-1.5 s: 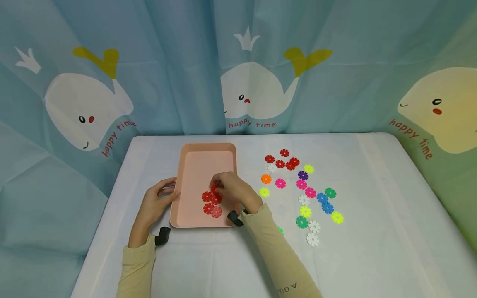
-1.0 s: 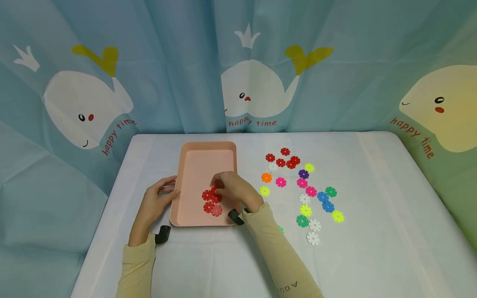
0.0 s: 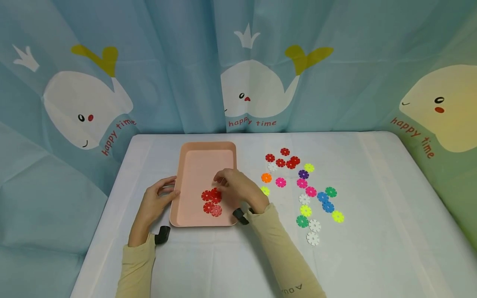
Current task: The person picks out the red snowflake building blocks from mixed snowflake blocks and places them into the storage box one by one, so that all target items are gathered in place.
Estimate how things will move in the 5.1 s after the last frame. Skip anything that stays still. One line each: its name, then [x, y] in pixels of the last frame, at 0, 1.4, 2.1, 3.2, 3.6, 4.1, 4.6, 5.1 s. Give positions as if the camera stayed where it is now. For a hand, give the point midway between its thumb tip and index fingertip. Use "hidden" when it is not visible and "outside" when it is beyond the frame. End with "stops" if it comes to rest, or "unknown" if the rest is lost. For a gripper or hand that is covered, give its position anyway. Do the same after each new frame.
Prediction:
right hand: [224, 186] [240, 176] [248, 170] [265, 161] [270, 158] [273, 158] stops

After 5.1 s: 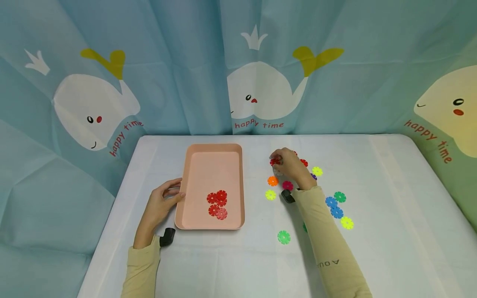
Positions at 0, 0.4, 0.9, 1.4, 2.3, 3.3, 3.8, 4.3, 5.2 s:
red snowflake block: [275, 161] [275, 162] [274, 162] [274, 162] [268, 166] [254, 169] [248, 170] [240, 171] [225, 175]
right hand: [281, 163] [282, 163] [282, 165] [282, 164] [275, 166] [262, 169] [255, 169] [248, 170] [232, 175]

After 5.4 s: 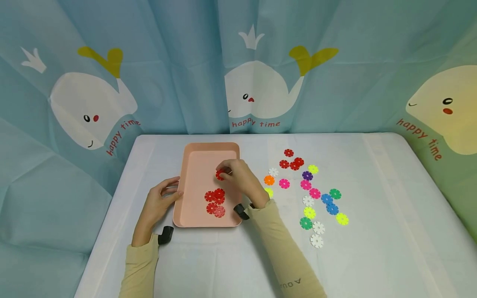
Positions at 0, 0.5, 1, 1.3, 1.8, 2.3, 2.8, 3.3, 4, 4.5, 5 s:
red snowflake block: [220, 175] [216, 177] [213, 180] [213, 180] [213, 183] stops
right hand: [227, 174] [223, 178] [220, 182] [220, 182] [220, 183] [221, 182] [223, 180] [229, 177] [244, 172] [254, 169] [263, 169]

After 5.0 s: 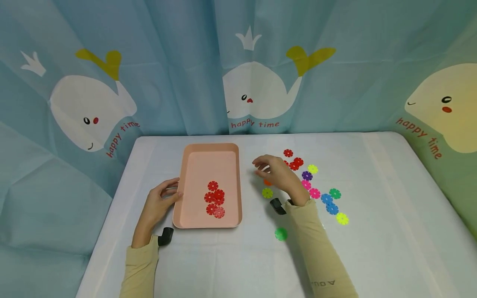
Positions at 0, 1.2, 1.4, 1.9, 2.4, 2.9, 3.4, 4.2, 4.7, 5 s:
red snowflake block: [285, 164] [285, 164] [285, 164] [285, 164] [285, 164] [283, 164] [282, 165] [282, 166] [278, 167] [276, 168]
right hand: [263, 169] [283, 165] [285, 164] [287, 163] [288, 162] [289, 164] [288, 167] [288, 169] [285, 169] [283, 169]

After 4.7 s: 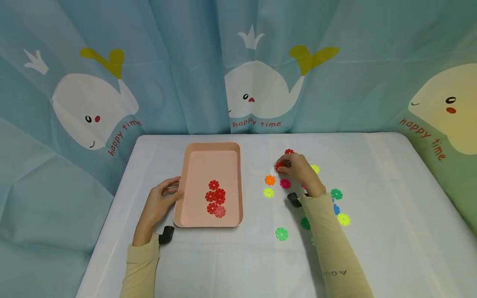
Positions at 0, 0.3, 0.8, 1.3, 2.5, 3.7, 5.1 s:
red snowflake block: [279, 166] [278, 168] [270, 170] [263, 172] [244, 173] [226, 177] [222, 182]
right hand: [287, 169] [285, 169] [278, 171] [270, 172] [250, 175] [233, 179] [229, 183]

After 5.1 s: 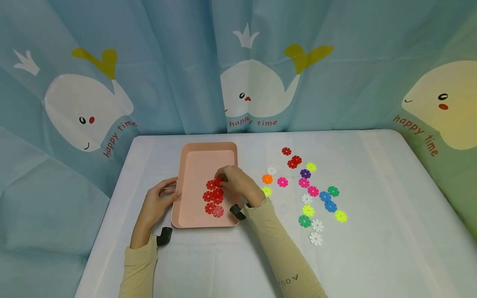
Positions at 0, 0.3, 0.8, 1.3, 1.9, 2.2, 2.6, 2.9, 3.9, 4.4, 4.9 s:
right hand: [227, 182] [227, 183] [228, 183] [228, 183] [234, 179] [238, 177] [245, 175] [251, 173] [269, 171] [279, 169] [286, 166]

